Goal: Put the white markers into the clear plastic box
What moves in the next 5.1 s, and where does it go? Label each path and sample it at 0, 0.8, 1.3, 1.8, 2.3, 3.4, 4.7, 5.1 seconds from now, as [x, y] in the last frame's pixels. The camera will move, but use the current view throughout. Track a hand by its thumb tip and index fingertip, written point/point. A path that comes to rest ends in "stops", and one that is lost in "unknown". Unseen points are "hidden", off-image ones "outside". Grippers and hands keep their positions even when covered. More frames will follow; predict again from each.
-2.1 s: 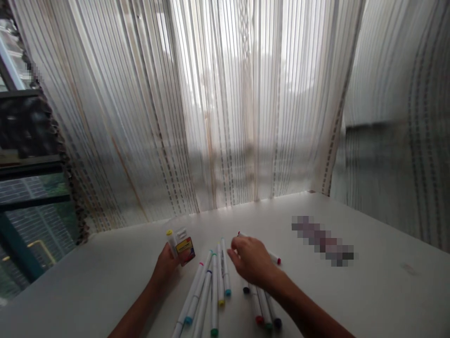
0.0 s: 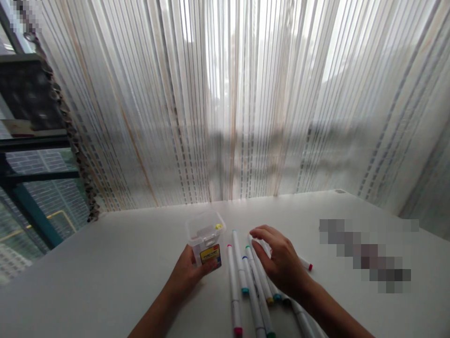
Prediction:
clear plastic box: [206, 243] [210, 252] [213, 244] [207, 247] hidden [211, 251] [210, 272] [211, 270]
white marker with lemon-yellow caps: [214, 235] [207, 243] [201, 249] [196, 252] hidden [201, 251] hidden [198, 246]
white marker with yellow caps: [262, 277] [262, 277] [262, 277] [253, 252] [260, 244] [266, 200] [190, 256] [201, 253]
left hand: [218, 259]/[210, 245] [221, 264]/[214, 251] [220, 264]/[216, 248] [220, 266]/[219, 259] unknown
right hand: [254, 238]/[246, 234] [191, 221]/[192, 222] [250, 238]/[249, 238] [256, 262]/[251, 250] [255, 245]/[252, 226] [258, 189]/[260, 190] [193, 252]/[198, 260] [191, 258]/[198, 255]

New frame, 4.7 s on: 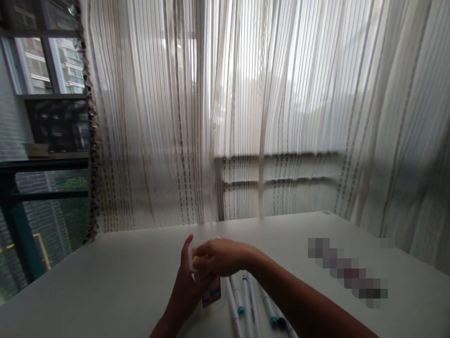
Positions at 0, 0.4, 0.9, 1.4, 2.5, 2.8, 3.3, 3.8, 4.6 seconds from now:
clear plastic box: [210, 286] [211, 285] [211, 270] [210, 267] stops
white marker with yellow caps: [198, 263] [206, 261] [210, 264] [213, 261] stops
white marker with pink caps: [233, 308] [233, 308] [233, 308] [233, 308] [233, 308] [233, 308] [233, 308] [241, 307] [246, 290]
white marker with light blue caps: [236, 292] [236, 292] [236, 292] [236, 292] [236, 292] [236, 292] [236, 292] [241, 266] [242, 256]
white marker with dark blue caps: [247, 306] [247, 306] [247, 306] [247, 306] [247, 306] [247, 306] [261, 332] [266, 336] hidden
white marker with green caps: [255, 306] [255, 306] [255, 306] [255, 306] [255, 306] [255, 306] [251, 265] [254, 266] hidden
left hand: [214, 267]/[190, 235] [217, 269]/[194, 236] [217, 268]/[200, 246] [218, 268]/[202, 252] stops
right hand: [196, 265]/[201, 272] [196, 270]/[200, 268] [252, 252]/[250, 258] [262, 259]/[258, 262] [245, 289]/[240, 276] [235, 326]/[226, 290] [235, 323]/[227, 306] [238, 320]/[235, 311] [240, 284]/[234, 270]

